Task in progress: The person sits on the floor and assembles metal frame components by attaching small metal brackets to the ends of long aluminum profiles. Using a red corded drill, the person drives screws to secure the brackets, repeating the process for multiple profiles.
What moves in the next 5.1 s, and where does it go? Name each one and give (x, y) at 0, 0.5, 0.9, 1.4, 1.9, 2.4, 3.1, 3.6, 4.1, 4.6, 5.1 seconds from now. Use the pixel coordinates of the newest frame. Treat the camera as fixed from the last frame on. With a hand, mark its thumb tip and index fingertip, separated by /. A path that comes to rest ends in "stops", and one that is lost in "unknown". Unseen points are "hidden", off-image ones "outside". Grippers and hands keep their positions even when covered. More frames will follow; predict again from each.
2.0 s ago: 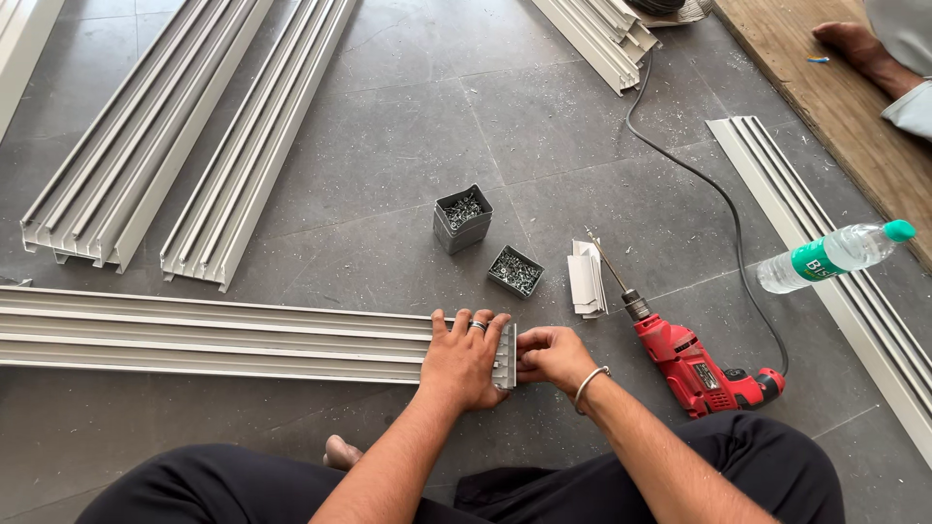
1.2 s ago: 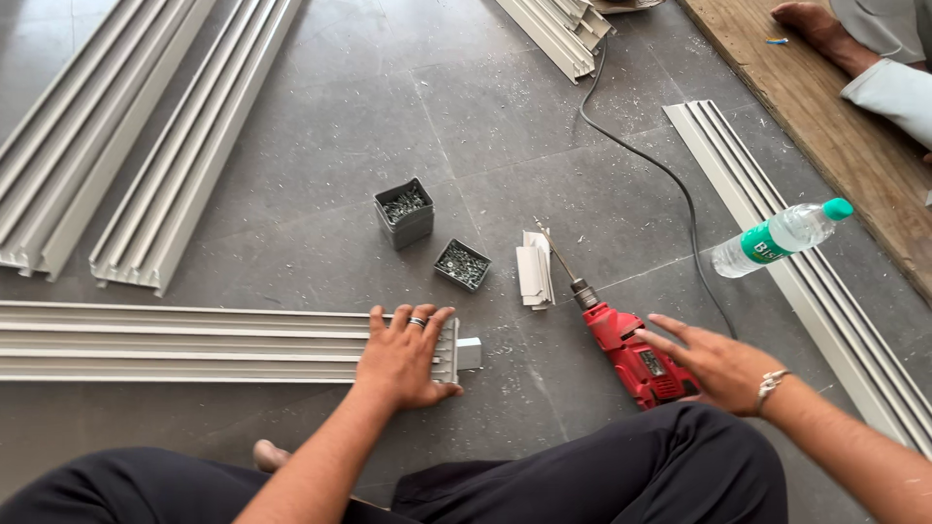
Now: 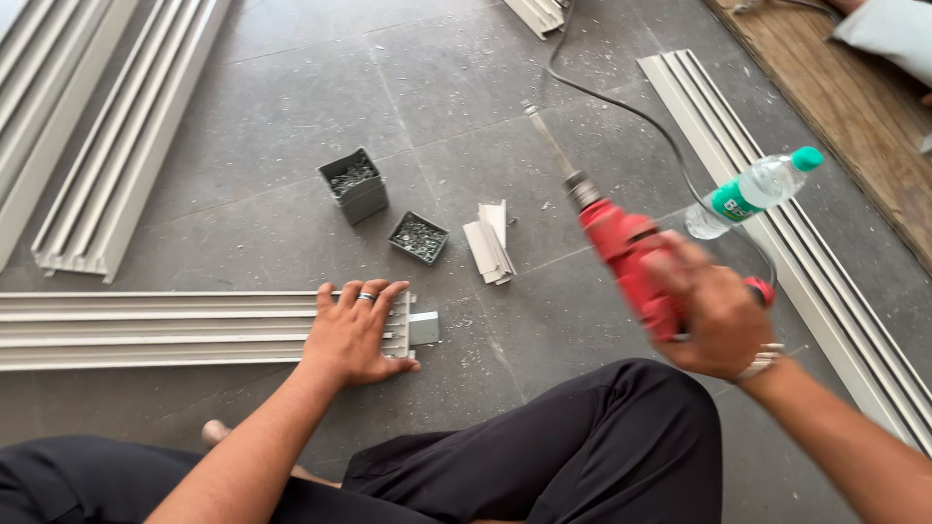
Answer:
red corded drill: (641, 265) (655, 236) (521, 242) (460, 238) (456, 238) (439, 250) (409, 257) (373, 259) (364, 252) (360, 255) (346, 229)
right hand: (652, 319)/(653, 252) (719, 257)/(661, 189) (535, 247)/(521, 198) (450, 246)/(453, 202) (444, 250)/(446, 202) (440, 260)/(433, 207) (416, 268)/(432, 212) (384, 312)/(397, 230) (371, 297)/(392, 230) (367, 302)/(390, 223) (355, 258)/(382, 213)

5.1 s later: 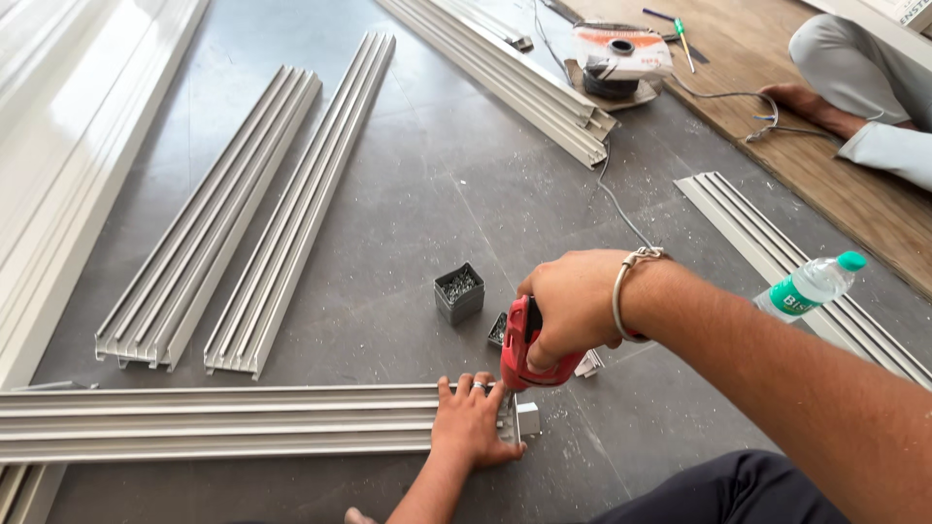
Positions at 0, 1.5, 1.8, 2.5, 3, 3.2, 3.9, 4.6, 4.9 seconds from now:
red corded drill: (527, 346) (522, 383) (536, 379) (549, 373) (548, 371) (549, 369) (544, 368) stops
left hand: (520, 454)/(500, 382) (528, 466)/(508, 394) (530, 470)/(511, 396) (529, 474)/(514, 397) (528, 473)/(511, 396) (527, 473)/(511, 396) stops
right hand: (544, 369)/(545, 333) (542, 425)/(536, 370) (555, 419)/(546, 368) (566, 411)/(556, 357) (567, 408)/(555, 351) stops

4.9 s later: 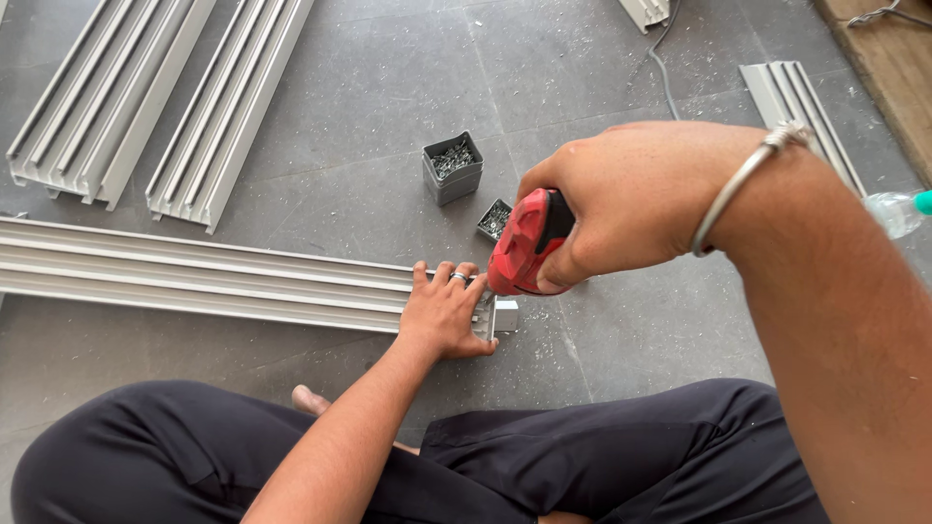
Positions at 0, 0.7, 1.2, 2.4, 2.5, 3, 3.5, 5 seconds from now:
red corded drill: (530, 243) (557, 242) (578, 240) (651, 278) (645, 278) (647, 280) (614, 264) (678, 231)
long grooved aluminum profile: (240, 279) (240, 279) (210, 276) (190, 268) (196, 268) (206, 269) (208, 269) (181, 290)
left hand: (489, 349)/(482, 276) (494, 347)/(495, 272) (501, 347)/(503, 270) (511, 361)/(513, 279) (511, 361)/(513, 279) (512, 365)/(517, 282) (509, 363)/(513, 280) (500, 296)/(479, 241)
right hand: (554, 294)/(546, 227) (572, 286)/(562, 218) (599, 283)/(582, 197) (701, 269)/(614, 286) (698, 271)/(612, 289) (695, 276)/(613, 299) (671, 265)/(598, 280) (710, 245)/(672, 219)

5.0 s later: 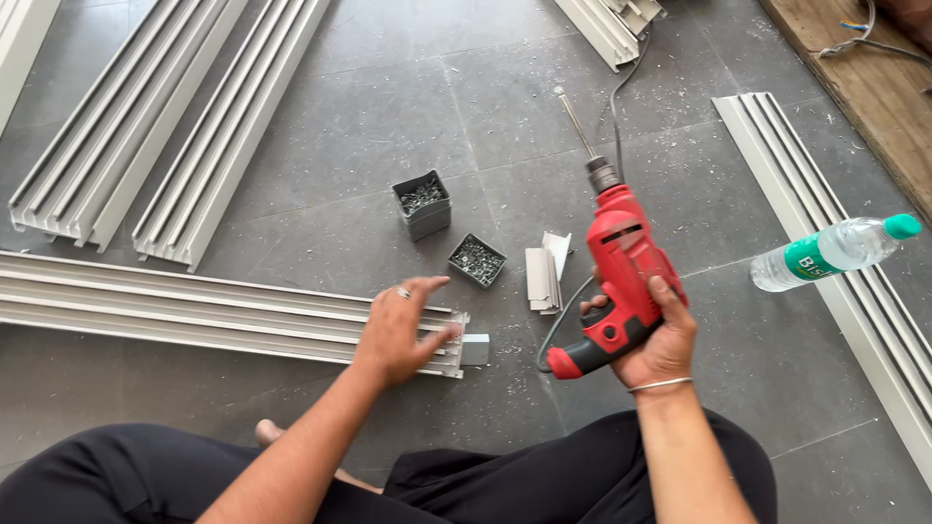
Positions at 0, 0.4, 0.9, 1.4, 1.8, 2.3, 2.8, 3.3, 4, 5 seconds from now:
red corded drill: (629, 265) (612, 269) (610, 264) (552, 313) (546, 324) (591, 345) (566, 335) (512, 330) (518, 367) (556, 362)
long grooved aluminum profile: (226, 314) (226, 314) (226, 314) (226, 314) (226, 314) (226, 314) (226, 314) (226, 314) (241, 313) (267, 331)
small metal screw: hidden hidden (471, 241) (315, 210) (308, 250) (387, 298) (466, 338) hidden hidden hidden
left hand: (461, 333)/(443, 278) (482, 275)/(475, 264) (465, 241)/(464, 239) (305, 215)/(319, 218) (300, 243)/(316, 251) (380, 292)/(389, 294) (448, 364)/(469, 332) (457, 374)/(468, 339) (485, 389)/(461, 294) (484, 397)/(462, 314)
right hand: (657, 279)/(626, 254) (638, 280)/(605, 261) (638, 280)/(607, 258) (587, 344)/(555, 292) (574, 359)/(546, 301) (622, 407)/(595, 304) (577, 394)/(573, 288) (524, 381)/(519, 287) (572, 419)/(500, 340) (644, 393)/(541, 374)

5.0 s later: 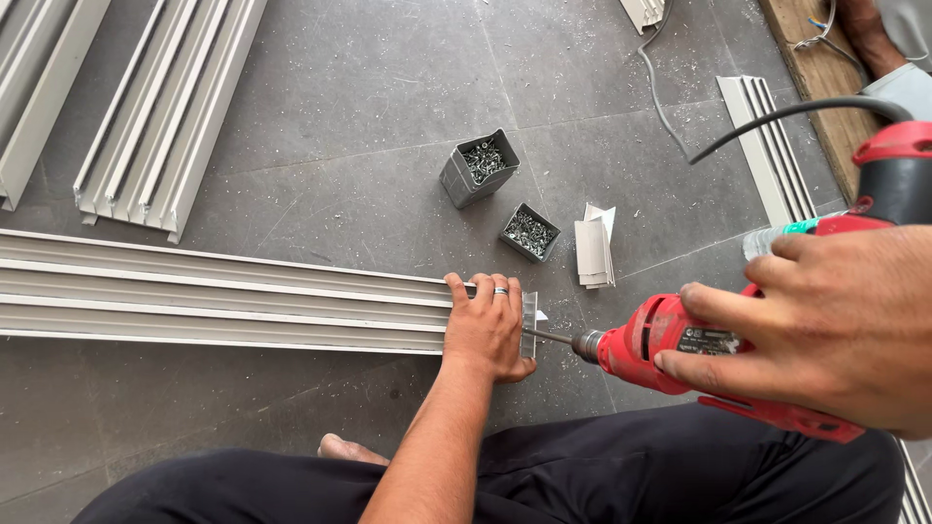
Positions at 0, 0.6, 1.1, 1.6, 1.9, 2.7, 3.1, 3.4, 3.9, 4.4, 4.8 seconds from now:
red corded drill: (706, 349) (707, 340) (705, 334) (704, 344) (699, 351) (717, 309) (716, 294) (710, 290) (700, 315) (691, 326) (686, 274)
long grooved aluminum profile: (262, 303) (268, 306) (270, 307) (277, 308) (284, 312) (270, 351) (267, 337) (269, 324) (212, 348) (208, 355) (223, 332)
small metal angle bracket: (540, 317) (542, 319) (542, 319) (544, 319) (544, 320) (547, 339) (549, 333) (547, 330) (533, 342) (514, 346) (524, 355)
left hand: (528, 366)/(501, 281) (529, 367)/(504, 279) (528, 366)/(505, 280) (528, 366)/(505, 278) (528, 364)/(505, 276) (537, 359)/(509, 257) (533, 351)/(506, 253) (528, 351)/(505, 257) (510, 356)/(492, 252) (498, 346)/(466, 255) (504, 354)/(473, 263)
right hand: (835, 385)/(680, 360) (820, 356)/(669, 346) (856, 330)/(672, 337) (861, 380)/(672, 332) (790, 406)/(670, 316) (713, 353)/(708, 298) (713, 335)/(703, 286) (705, 333)/(691, 280) (701, 356)/(694, 291) (673, 358)/(706, 316) (716, 327)/(679, 262)

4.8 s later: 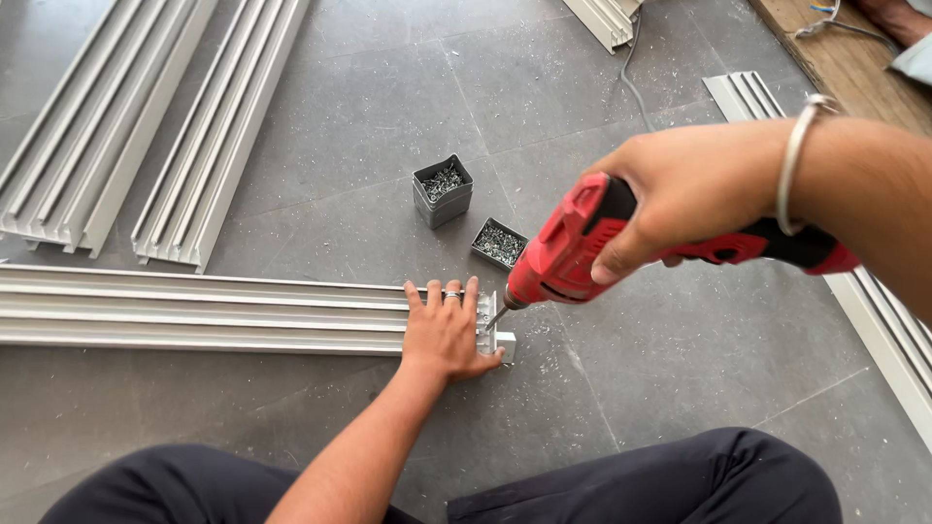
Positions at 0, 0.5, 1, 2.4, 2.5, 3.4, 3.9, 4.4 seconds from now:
red corded drill: (585, 243) (573, 252) (541, 270) (677, 307) (667, 307) (648, 311) (613, 306) (568, 286)
long grooved aluminum profile: (240, 313) (252, 327) (237, 339) (196, 317) (193, 318) (213, 324) (215, 330) (258, 350)
small metal angle bracket: (505, 346) (514, 359) (516, 354) (550, 369) (548, 368) (542, 366) (532, 366) (522, 359)
left hand: (498, 352)/(467, 273) (510, 368)/(477, 292) (510, 365)/(480, 290) (542, 396)/(505, 314) (542, 395)/(504, 314) (536, 396)/(501, 311) (526, 385)/(492, 305) (516, 368)/(484, 292)
right hand: (605, 282)/(590, 237) (588, 291)/(587, 247) (583, 315)/(544, 237) (713, 294)/(632, 328) (700, 295)/(619, 330) (687, 309)/(599, 324) (669, 327)/(563, 284) (604, 327)/(578, 260)

